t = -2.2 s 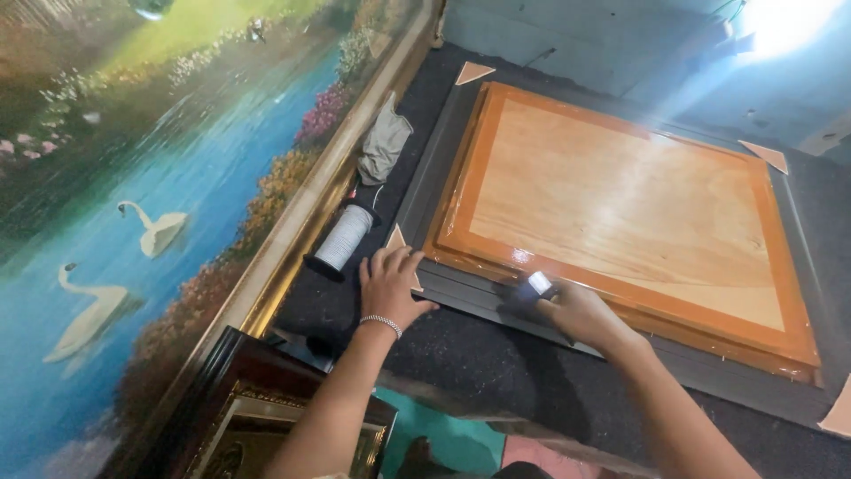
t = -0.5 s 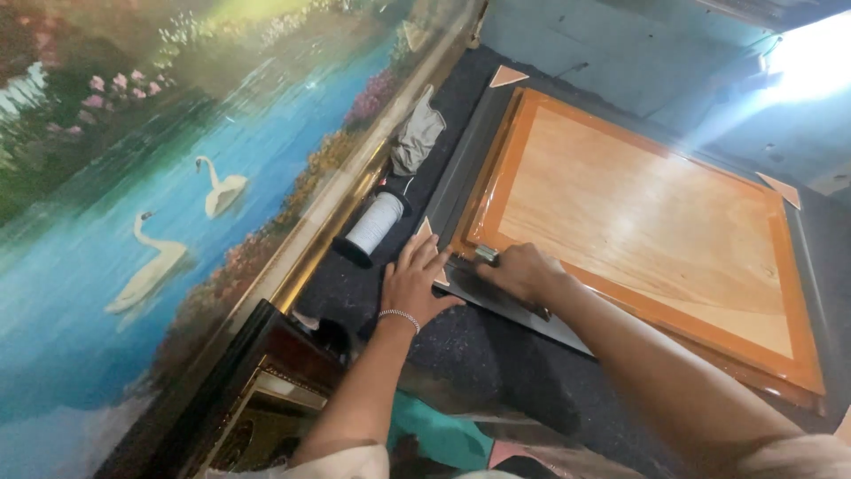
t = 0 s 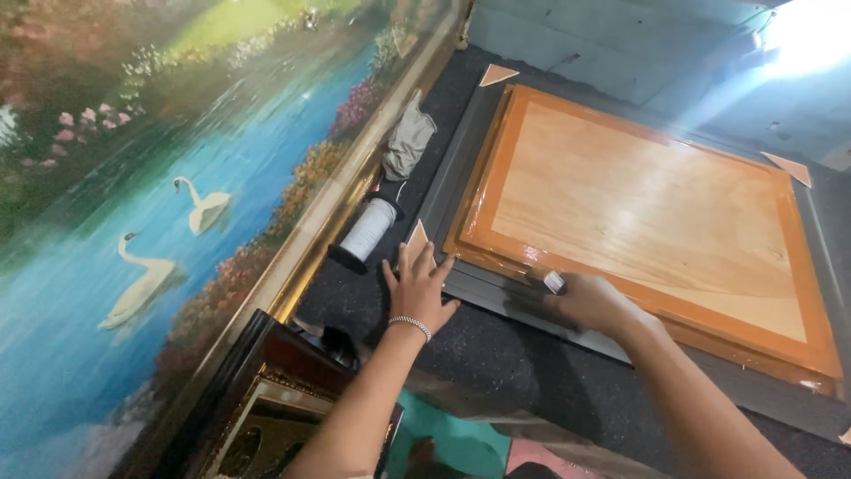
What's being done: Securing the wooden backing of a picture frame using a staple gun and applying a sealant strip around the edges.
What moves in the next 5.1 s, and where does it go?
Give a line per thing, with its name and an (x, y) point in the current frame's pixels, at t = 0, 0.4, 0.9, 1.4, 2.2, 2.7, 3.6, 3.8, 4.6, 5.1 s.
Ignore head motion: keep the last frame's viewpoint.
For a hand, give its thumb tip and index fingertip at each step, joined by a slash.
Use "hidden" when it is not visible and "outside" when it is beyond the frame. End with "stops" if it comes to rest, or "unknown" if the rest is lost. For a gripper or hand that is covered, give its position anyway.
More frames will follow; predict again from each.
metal staple gun: (553, 285) (535, 299) (539, 285) (481, 250) (481, 254) (544, 263) (582, 305) (626, 314) outside outside
left hand: (457, 306)/(452, 259) (457, 261)/(452, 260) (461, 257)/(425, 223) (454, 255)/(422, 220) (452, 257)/(421, 222) (458, 254)/(424, 221) (597, 303)/(583, 305) (640, 342)/(621, 336) outside outside
right hand: (535, 301)/(555, 303) (528, 320)/(549, 296) (522, 298)/(535, 292) (462, 266)/(496, 280) (464, 271)/(495, 269) (528, 269)/(549, 284) (577, 339)/(598, 294) (688, 352)/(683, 305) outside outside

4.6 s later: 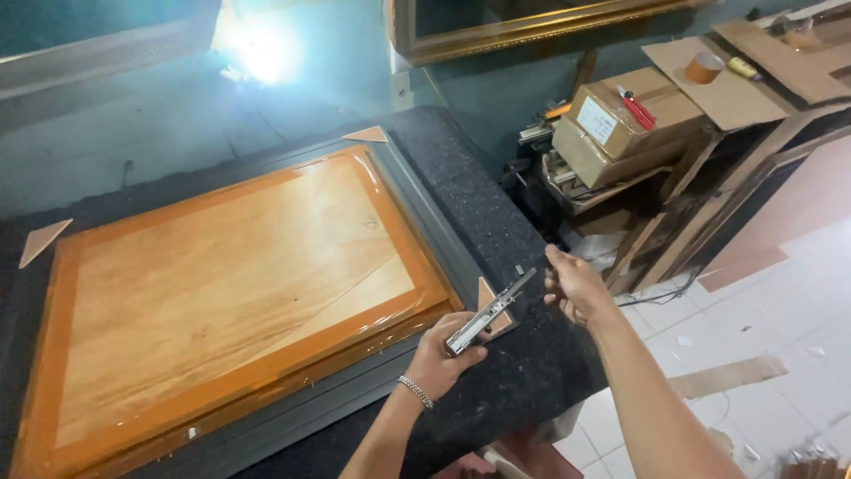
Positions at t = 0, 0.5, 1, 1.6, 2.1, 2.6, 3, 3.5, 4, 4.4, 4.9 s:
metal staple gun: (481, 321) (466, 307) (385, 324) (305, 371) (259, 367) (263, 359) (279, 361) (301, 350) (373, 323) (438, 313) (449, 313)
small strip of staples: (519, 270) (515, 265) hidden hidden (293, 360) (290, 361) hidden hidden hidden hidden (535, 311)
left hand: (487, 350)/(490, 337) (480, 326)/(480, 319) (401, 337)/(394, 326) (323, 396)/(319, 383) (281, 377)/(278, 367) (289, 369)/(285, 364) (304, 373)/(298, 363) (324, 365)/(320, 360) (393, 344)/(385, 345) (458, 332)/(443, 330) (466, 330)/(454, 331)
right hand: (549, 249)/(544, 252) (518, 251)/(516, 264) (400, 332)/(394, 322) (374, 235)/(376, 231) (290, 364)/(283, 354) (294, 368)/(281, 364) (313, 374)/(306, 364) (348, 352)/(340, 344) (394, 359)/(389, 333) (456, 340)/(458, 318) (535, 315)/(540, 304)

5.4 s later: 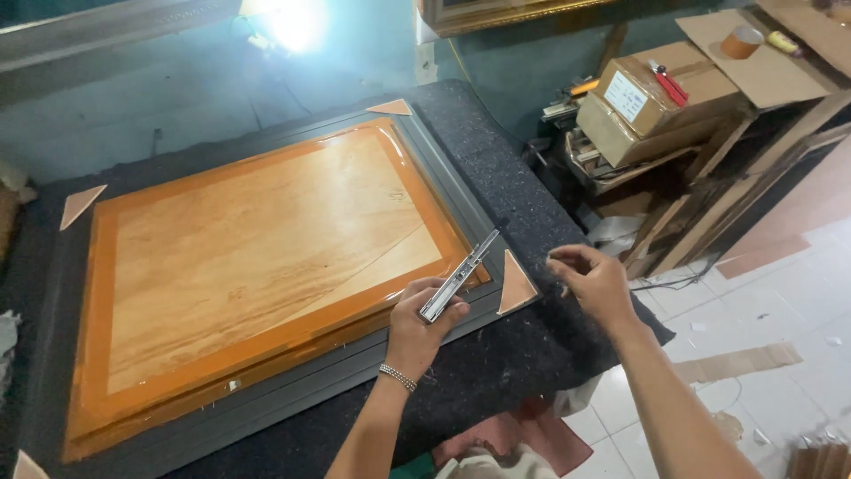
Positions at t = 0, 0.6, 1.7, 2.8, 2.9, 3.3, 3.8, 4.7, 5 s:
metal staple gun: (453, 283) (385, 321) (350, 315) (165, 451) (167, 458) outside (112, 425) (90, 440) (84, 443)
small strip of staples: (549, 259) hidden hidden (388, 413) hidden hidden hidden hidden hidden
left hand: (472, 306)/(459, 300) (412, 333)/(400, 323) (373, 331)/(365, 323) (143, 464)/(154, 465) (134, 467)/(163, 463) (97, 462)/(156, 460) outside/(41, 471) outside/(51, 477) outside/(49, 476)
right hand: (548, 264)/(553, 252) (395, 316)/(397, 301) (391, 200)/(389, 196) (188, 370)/(174, 392) (174, 384)/(191, 391) outside/(162, 458) (86, 462)/(153, 427) (65, 475)/(130, 435) outside/(128, 441)

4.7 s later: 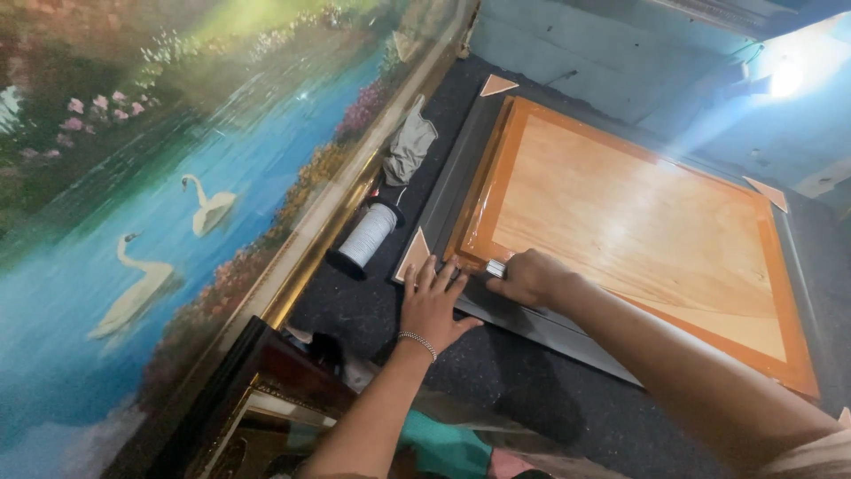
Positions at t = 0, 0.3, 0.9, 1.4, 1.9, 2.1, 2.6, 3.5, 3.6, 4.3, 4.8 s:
metal staple gun: (499, 271) (498, 271) (494, 272) (545, 303) (502, 271) (501, 272) (503, 273) (500, 271) (508, 271) (568, 320) (687, 360)
left hand: (481, 322)/(466, 274) (481, 321)/(467, 273) (479, 324)/(466, 276) (482, 323)/(479, 276) (484, 321)/(469, 272) (483, 320)/(468, 271) (481, 320)/(468, 271) (483, 321)/(469, 273) (484, 321)/(470, 272) (498, 327)/(493, 295) (598, 369)/(581, 317)
right hand: (482, 283)/(509, 288) (483, 289)/(510, 292) (483, 286)/(502, 294) (534, 317)/(552, 327) (483, 283)/(515, 290) (484, 285)/(518, 294) (489, 286)/(516, 290) (488, 284)/(511, 288) (498, 285)/(521, 290) (576, 346)/(578, 327) (677, 387)/(683, 357)

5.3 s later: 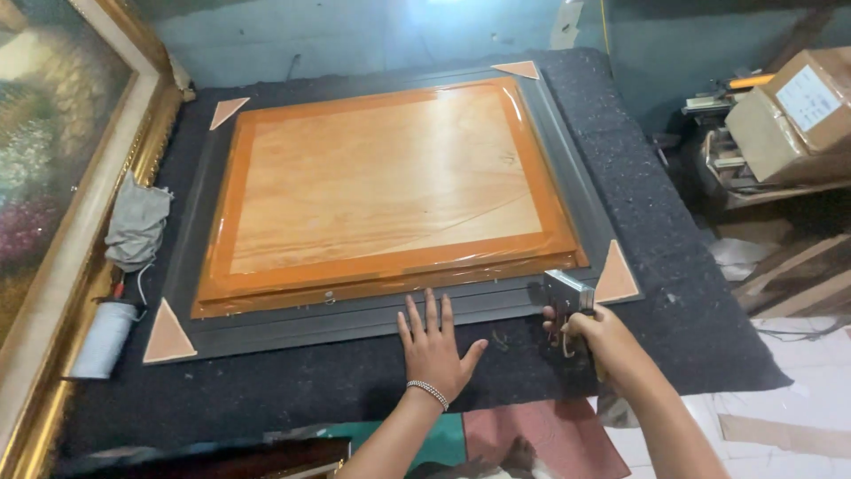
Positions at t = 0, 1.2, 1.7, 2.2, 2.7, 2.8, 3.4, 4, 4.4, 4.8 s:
metal staple gun: (569, 301) (748, 267) (843, 248) (751, 194) (661, 98) (647, 94) (564, 64) (562, 62) (559, 70) (588, 38)
left hand: (487, 340)/(445, 295) (675, 300)/(631, 269) (664, 274)/(642, 265) (667, 260)/(644, 243) (658, 271)/(629, 254) (661, 262)/(629, 254) (598, 120)/(572, 107) (587, 124)/(569, 107) (587, 126)/(568, 109) (588, 133)/(568, 113)
right hand: (568, 328)/(546, 316) (770, 251)/(729, 257) outside/(806, 251) (766, 197)/(732, 210) (676, 108)/(678, 108) (661, 99)/(662, 95) (576, 66)/(567, 64) (571, 66)/(569, 52) (569, 72)/(564, 57) (597, 40)/(600, 29)

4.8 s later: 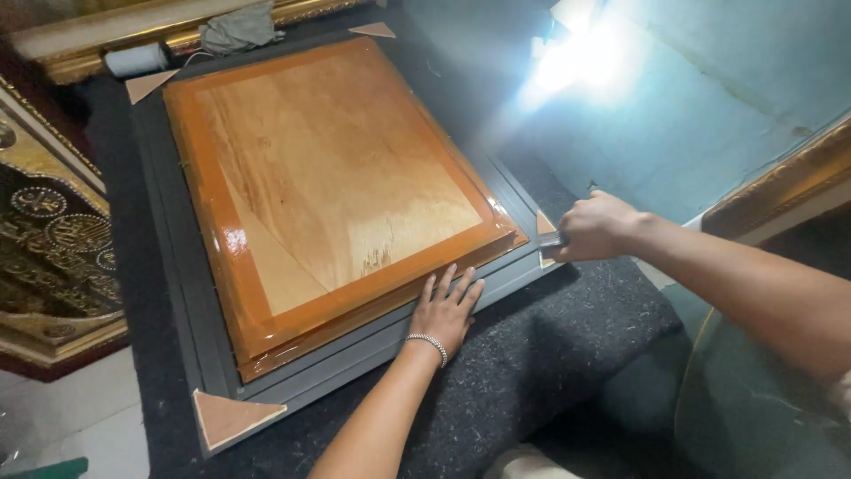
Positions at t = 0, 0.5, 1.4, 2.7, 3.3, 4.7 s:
metal staple gun: (552, 243) (472, 265) (470, 266) (168, 478) outside (200, 431)
left hand: (470, 321)/(482, 284) (441, 335)/(436, 289) (441, 336)/(436, 289) outside outside (229, 444)/(225, 425)
right hand: (553, 255)/(583, 255) (471, 281)/(492, 271) (466, 284)/(488, 267) (198, 405)/(216, 406) (144, 453)/(170, 466) (213, 441)/(214, 418)

